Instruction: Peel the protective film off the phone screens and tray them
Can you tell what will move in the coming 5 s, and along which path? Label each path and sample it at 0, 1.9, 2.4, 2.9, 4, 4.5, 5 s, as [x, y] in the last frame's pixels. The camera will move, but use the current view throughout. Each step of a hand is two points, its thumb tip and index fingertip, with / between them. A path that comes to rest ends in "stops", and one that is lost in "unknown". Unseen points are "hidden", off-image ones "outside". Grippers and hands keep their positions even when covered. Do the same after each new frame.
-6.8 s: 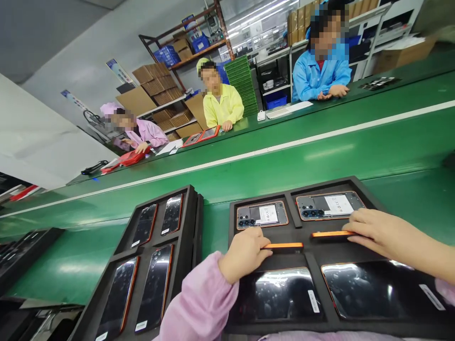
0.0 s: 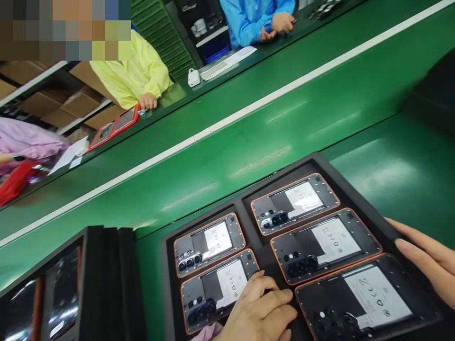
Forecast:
orange-framed phone: [366, 303] hidden hidden [363, 321] hidden hidden hidden
stack of orange-framed phones: hidden hidden hidden hidden outside [326, 313] [336, 306]

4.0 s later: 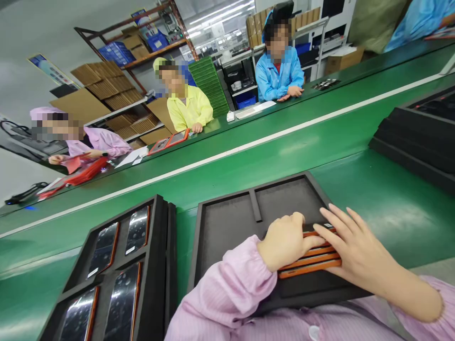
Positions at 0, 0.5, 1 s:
stack of orange-framed phones: [313, 254] [301, 243] [307, 241]
left hand: [322, 240]/[303, 225] [289, 280]/[267, 220] [287, 271]/[269, 220]
right hand: [318, 249]/[310, 229] [318, 244]/[309, 221] [329, 239]/[310, 219]

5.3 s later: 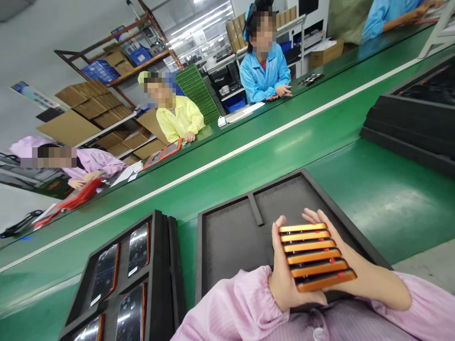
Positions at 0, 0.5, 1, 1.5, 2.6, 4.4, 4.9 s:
stack of orange-framed phones: [314, 256] [307, 251] [295, 247] [296, 253] [300, 249] [315, 280] [317, 280]
right hand: [315, 281]/[318, 212] [305, 251]/[296, 213] [299, 252]/[295, 224] [304, 235]/[295, 226] [300, 265]/[292, 279] [339, 336]/[317, 262] [340, 336]/[317, 261]

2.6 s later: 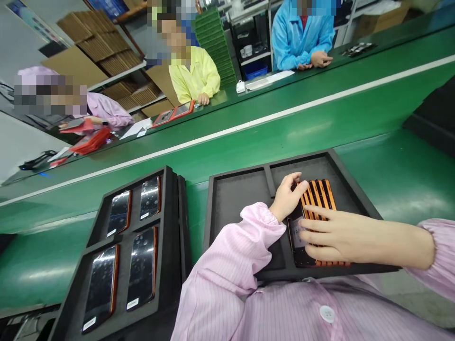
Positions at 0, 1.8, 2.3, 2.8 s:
stack of orange-framed phones: [318, 223] [350, 247] stops
right hand: [316, 236]/[306, 247] [374, 299]/[356, 231] [373, 299]/[354, 231] [373, 307]/[359, 233]

